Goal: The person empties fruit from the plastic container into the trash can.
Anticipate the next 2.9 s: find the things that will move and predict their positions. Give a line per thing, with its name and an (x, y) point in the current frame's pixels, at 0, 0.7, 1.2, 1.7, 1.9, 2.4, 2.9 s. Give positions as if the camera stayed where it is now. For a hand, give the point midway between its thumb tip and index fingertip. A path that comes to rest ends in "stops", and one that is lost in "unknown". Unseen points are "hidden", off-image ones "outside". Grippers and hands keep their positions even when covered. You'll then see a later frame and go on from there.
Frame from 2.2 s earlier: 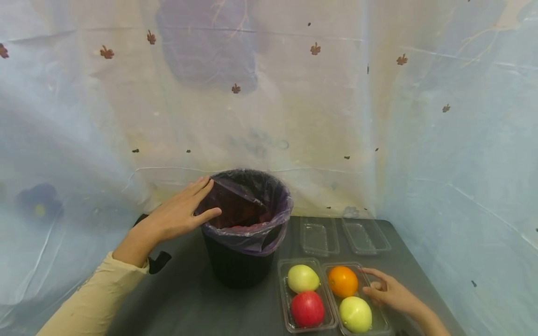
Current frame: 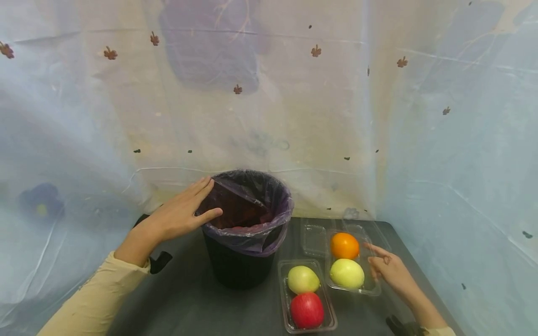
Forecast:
clear plastic container: (351, 262) (339, 233) (326, 211) (320, 194) (318, 187) (304, 173) (282, 174)
orange: (345, 246) (336, 217) (325, 194) (319, 178) (318, 169) (305, 156) (281, 157)
yellow lemon: (346, 273) (334, 242) (320, 219) (315, 204) (313, 196) (300, 184) (278, 186)
right hand: (363, 251) (355, 223) (344, 200) (339, 184) (337, 175) (324, 163) (301, 160)

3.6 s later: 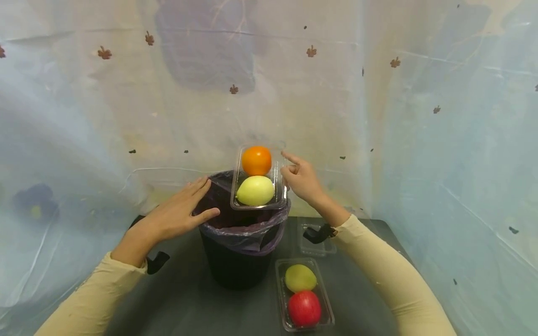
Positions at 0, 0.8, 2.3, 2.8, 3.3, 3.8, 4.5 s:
clear plastic container: (259, 178) (252, 185) (249, 190) (251, 186) (260, 174) (280, 167) (312, 181)
orange: (256, 161) (246, 171) (228, 228) hidden hidden hidden hidden
yellow lemon: (256, 191) (250, 201) (251, 206) (246, 210) (223, 225) stops
right hand: (278, 160) (265, 163) (255, 169) (258, 167) (276, 153) (301, 146) (326, 158)

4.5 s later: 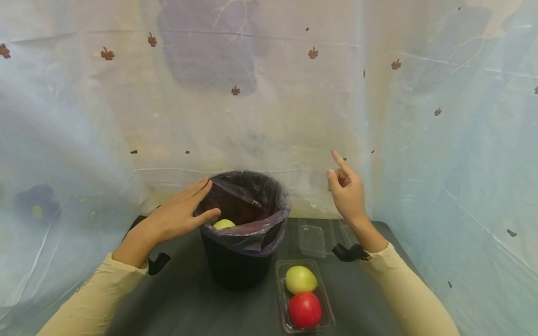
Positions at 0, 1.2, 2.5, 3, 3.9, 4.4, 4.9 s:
clear plastic container: (313, 182) (346, 242) (359, 287) stops
right hand: (327, 160) (360, 223) (365, 270) (369, 268) (342, 266) (324, 273) (318, 282)

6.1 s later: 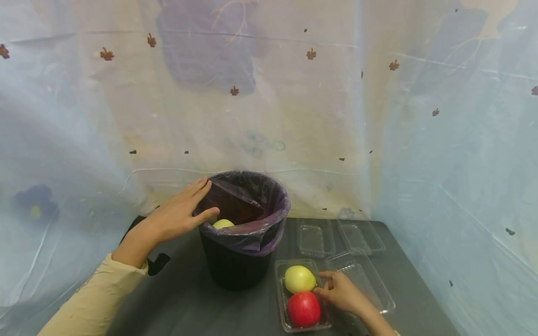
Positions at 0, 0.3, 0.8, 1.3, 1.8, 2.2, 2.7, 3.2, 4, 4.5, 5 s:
clear plastic container: (303, 296) (303, 296) (302, 295) (304, 290) (309, 277) (317, 263) (325, 244) (331, 224) (318, 191) (299, 177) (280, 175)
yellow lemon: (299, 279) (299, 279) (299, 278) (300, 274) (307, 262) (314, 249) (324, 231) (330, 210) (319, 178) (302, 165) (284, 164)
red apple: (303, 309) (303, 309) (300, 308) (299, 302) (304, 289) (311, 276) (319, 256) (324, 234) (312, 201) (294, 189) (275, 187)
right hand: (312, 285) (312, 287) (312, 283) (315, 278) (321, 267) (329, 255) (338, 235) (346, 216) (335, 184) (317, 171) (298, 168)

